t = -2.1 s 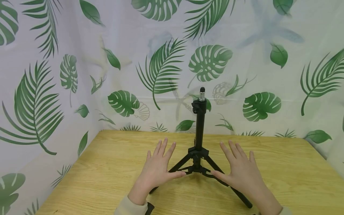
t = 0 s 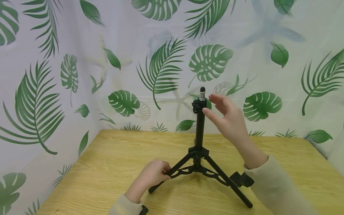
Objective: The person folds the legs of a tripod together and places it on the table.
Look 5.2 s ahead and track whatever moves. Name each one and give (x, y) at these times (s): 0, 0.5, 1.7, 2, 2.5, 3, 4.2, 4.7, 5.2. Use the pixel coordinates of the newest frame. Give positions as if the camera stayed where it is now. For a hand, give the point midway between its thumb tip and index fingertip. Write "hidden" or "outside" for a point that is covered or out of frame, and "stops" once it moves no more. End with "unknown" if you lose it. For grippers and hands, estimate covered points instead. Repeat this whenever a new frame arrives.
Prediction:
left hand: (176, 170) (175, 172) (177, 172) (176, 171) (177, 171) (179, 169) (186, 161) (189, 160) (191, 158)
right hand: (209, 104) (203, 95) (201, 108) (199, 109) (198, 111) stops

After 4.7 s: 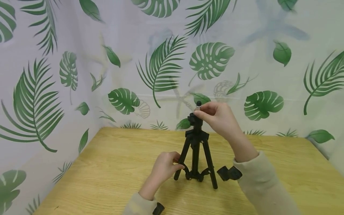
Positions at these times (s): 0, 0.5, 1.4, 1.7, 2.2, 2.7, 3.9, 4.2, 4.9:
left hand: (188, 159) (190, 158) (194, 156) stops
right hand: (199, 112) (199, 112) (199, 112) (199, 112) (203, 112) (213, 132) (209, 153) (209, 153) (205, 151)

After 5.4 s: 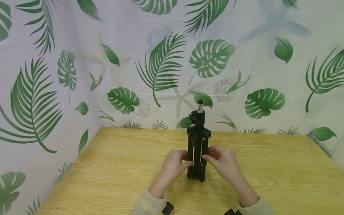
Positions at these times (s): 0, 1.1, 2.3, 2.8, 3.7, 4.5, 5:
left hand: (197, 156) (194, 153) (195, 150) (190, 145) (194, 153) stops
right hand: (206, 150) (213, 146) (207, 147) (208, 149) (207, 151) (205, 153) (204, 152)

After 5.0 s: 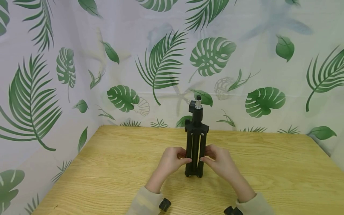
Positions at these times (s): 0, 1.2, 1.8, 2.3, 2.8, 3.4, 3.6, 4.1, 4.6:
black folding tripod stand: (196, 142) (196, 142) (196, 142) (196, 142) (196, 143) (193, 140) (194, 144) (195, 151) (197, 154)
left hand: (194, 153) (195, 155) (187, 129) (202, 101) (202, 102) (172, 111) (163, 120) (161, 137) (163, 143)
right hand: (204, 151) (203, 160) (203, 163) (200, 163) (201, 164) (216, 153) (222, 150) (226, 151) (226, 152)

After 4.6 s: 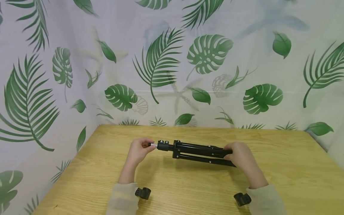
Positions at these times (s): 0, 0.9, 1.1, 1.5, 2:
black folding tripod stand: (195, 152) (196, 158) stops
left hand: (162, 141) (163, 148) (163, 149) (162, 151) (162, 152)

